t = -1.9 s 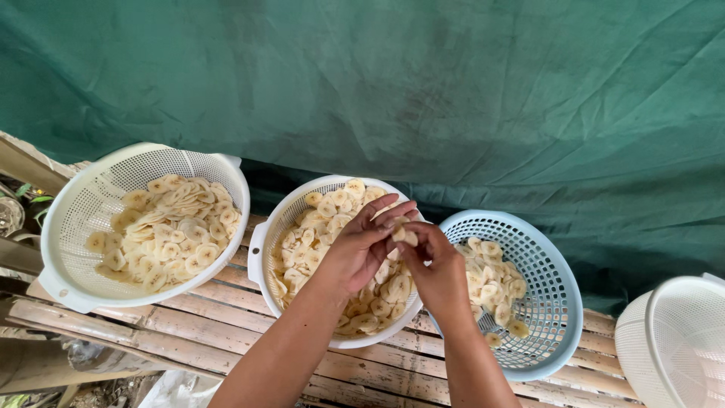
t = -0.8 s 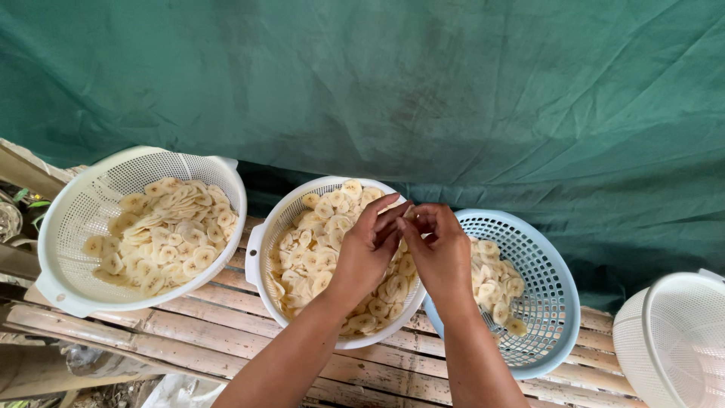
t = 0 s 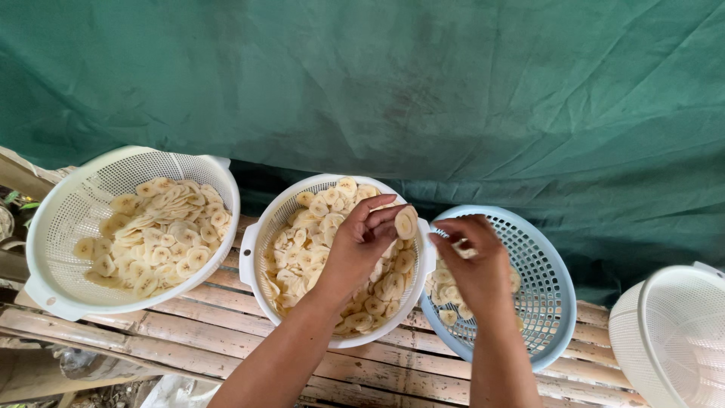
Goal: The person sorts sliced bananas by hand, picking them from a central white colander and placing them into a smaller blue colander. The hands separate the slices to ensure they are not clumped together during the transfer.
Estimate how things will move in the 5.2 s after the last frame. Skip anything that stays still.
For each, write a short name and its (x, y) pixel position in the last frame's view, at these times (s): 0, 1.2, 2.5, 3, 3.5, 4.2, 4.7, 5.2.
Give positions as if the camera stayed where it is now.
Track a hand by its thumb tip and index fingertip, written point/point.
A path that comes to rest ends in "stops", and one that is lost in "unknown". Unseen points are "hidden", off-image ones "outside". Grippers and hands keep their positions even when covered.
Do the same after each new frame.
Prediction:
small stack of banana slices: (406, 222) (403, 233) (432, 251) hidden hidden hidden hidden hidden
large clump of banana slices: hidden hidden hidden hidden (350, 231) (368, 237) (356, 234) (375, 220)
left hand: (393, 232)/(396, 200) (394, 229)/(401, 219) (424, 251)/(414, 249) (344, 229)/(334, 229) (329, 213)/(316, 210) (370, 255)/(363, 216) (359, 232)/(348, 218) (371, 224)/(370, 205)
right hand: (434, 237)/(440, 225) (415, 231)/(412, 218) (457, 249)/(459, 228) (526, 233)/(528, 220) (535, 240)/(543, 226) (507, 241)/(510, 227) (477, 243)/(478, 229) (400, 233)/(414, 197)

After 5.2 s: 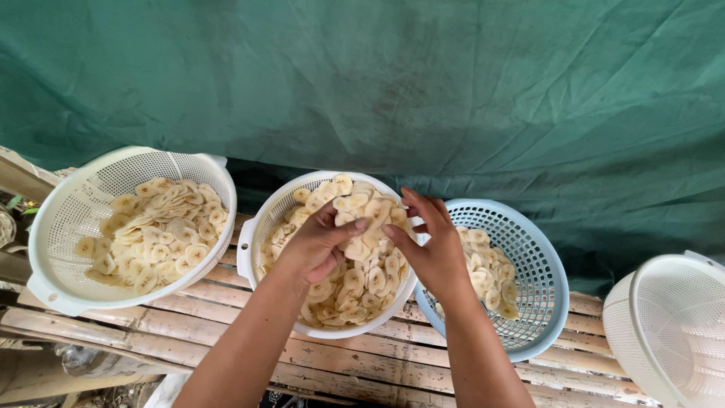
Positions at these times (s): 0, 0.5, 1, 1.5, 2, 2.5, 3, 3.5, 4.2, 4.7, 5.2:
banana slice: hidden (404, 198) (428, 201) hidden hidden hidden hidden hidden hidden hidden hidden
banana slice: hidden hidden hidden hidden hidden (384, 217) (432, 223) hidden hidden hidden hidden
left hand: (362, 222)/(361, 203) (382, 228)/(375, 204) (373, 220)/(370, 201) (376, 222)/(372, 203) (370, 222)/(367, 203) (376, 226)/(372, 205) (370, 222)/(366, 205) (367, 216)/(362, 204) (375, 225)/(371, 207) (375, 226)/(372, 206) (378, 229)/(378, 211)
right hand: (389, 229)/(401, 194) (410, 204)/(413, 195) (436, 204)/(436, 194) (439, 223)/(445, 209) (454, 223)/(447, 213) (390, 226)/(391, 210) (444, 216)/(438, 210) (371, 239)/(379, 228) (421, 233)/(421, 219) (472, 226)/(472, 219) (399, 224)/(401, 215)

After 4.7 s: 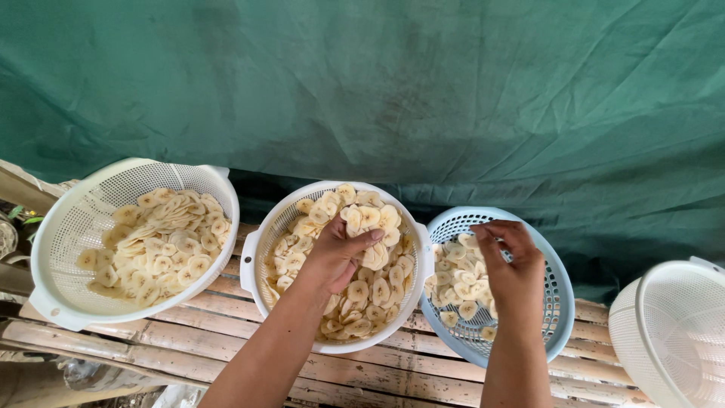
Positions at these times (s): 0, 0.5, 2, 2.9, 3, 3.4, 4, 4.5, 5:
large clump of banana slices: (372, 228) (376, 232) (383, 247) (386, 248) (384, 250) (386, 252) (375, 241) stops
banana slice: hidden hidden hidden hidden hidden hidden (394, 234) (437, 224) hidden
left hand: (379, 232)/(376, 212) (381, 235)/(382, 218) (386, 245)/(389, 228) (381, 244)/(388, 233) (380, 238)/(383, 235) (378, 236)/(384, 236) (377, 231)/(373, 223) (382, 241)/(380, 224) (389, 249)/(389, 226)
right hand: (476, 232)/(476, 225) (403, 230)/(405, 221) (480, 227)/(488, 218) (411, 244)/(421, 225) (403, 246)/(410, 232) (425, 230)/(425, 220) (397, 246)/(403, 230) (447, 230)/(452, 216) (429, 243)/(429, 225)

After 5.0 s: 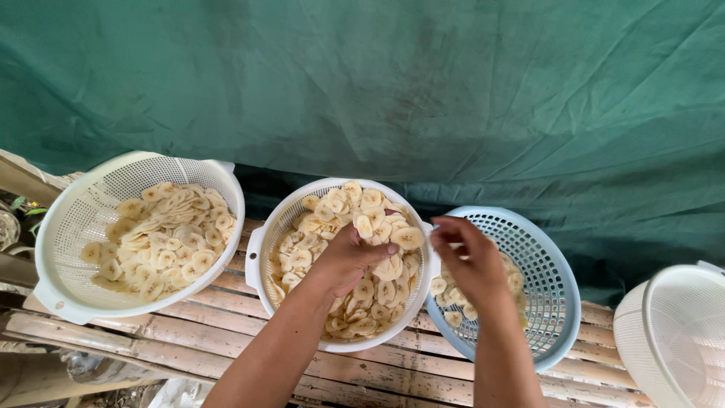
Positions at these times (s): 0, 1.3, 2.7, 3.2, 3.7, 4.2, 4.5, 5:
large clump of banana slices: (386, 238) (394, 240) (400, 257) (400, 258) (382, 235) (386, 229) (388, 234) (399, 264)
banana slice: hidden hidden hidden hidden hidden (380, 243) (410, 238) hidden
left hand: (395, 248)/(395, 225) (404, 265)/(409, 236) (408, 278)/(419, 240) (405, 282)/(406, 221) (364, 220)/(384, 205) (363, 225)/(386, 200) (362, 224)/(385, 199) (386, 262)/(408, 225)
right hand: (436, 243)/(436, 224) (430, 248)/(426, 227) (499, 241)/(500, 222) (422, 247)/(428, 227) (469, 234)/(474, 226) (380, 252)/(388, 238) (407, 250)/(415, 235) (419, 260)/(400, 241)

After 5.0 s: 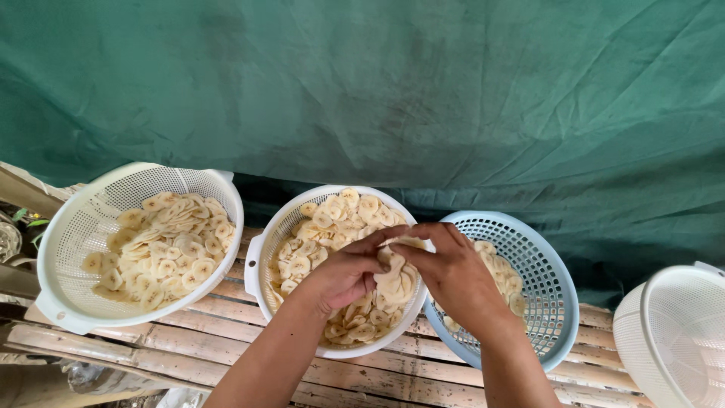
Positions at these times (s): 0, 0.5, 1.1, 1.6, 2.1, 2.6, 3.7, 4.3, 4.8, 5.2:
large clump of banana slices: (397, 270) (402, 277) (403, 267) (403, 265) (401, 262) (401, 258) (398, 248) (392, 247) stops
left hand: (384, 268)/(406, 230) (393, 278)/(416, 241) (390, 282)/(411, 232) (392, 275)/(408, 230) (392, 274)/(407, 228) (391, 274)/(403, 228) (384, 273)/(398, 218) (379, 265)/(391, 209) (385, 259)/(391, 212) (390, 244)/(388, 211)
right hand: (416, 266)/(397, 247) (425, 257)/(415, 242) (403, 261)/(410, 247) (430, 255)/(428, 247) (408, 260)/(412, 244) (407, 262)/(407, 256) (400, 260)/(409, 255) (483, 243)/(489, 229) (401, 261)/(393, 244) (408, 243)/(405, 234)

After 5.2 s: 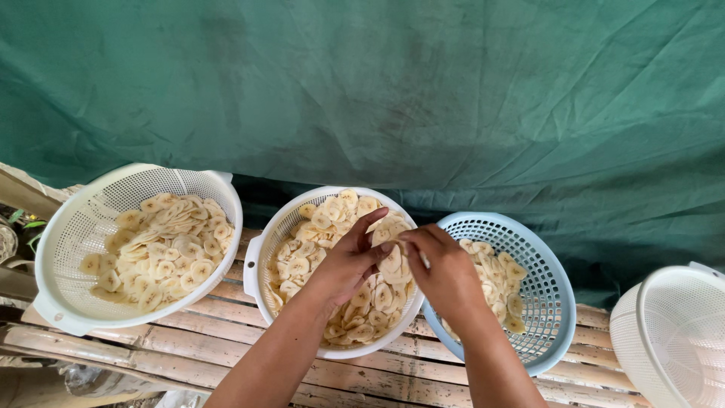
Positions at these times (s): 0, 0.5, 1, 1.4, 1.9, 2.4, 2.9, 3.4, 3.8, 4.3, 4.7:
large clump of banana slices: (391, 246) (392, 244) (391, 240) (394, 245) (393, 241) (394, 243) (393, 247) (391, 238) (400, 228) (398, 219) (399, 217)
banana slice: hidden hidden hidden hidden hidden hidden hidden hidden hidden (401, 246) (457, 235)
left hand: (389, 247)/(387, 213) (378, 261)/(385, 215) (385, 260)/(385, 215) (385, 251)/(386, 218) (384, 249)/(387, 219) (385, 263)/(388, 219) (391, 266)/(388, 220) (388, 249)/(382, 210) (397, 239)/(389, 197) (396, 229)/(386, 194) (397, 230)/(386, 190)
right hand: (407, 246)/(403, 236) (431, 268)/(428, 249) (398, 270)/(396, 254) (436, 246)/(433, 231) (400, 271)/(397, 258) (410, 265)/(402, 253) (411, 252)/(409, 241) (430, 255)/(426, 234) (468, 231)/(467, 217) (405, 253)/(408, 233) (469, 232)/(469, 228)

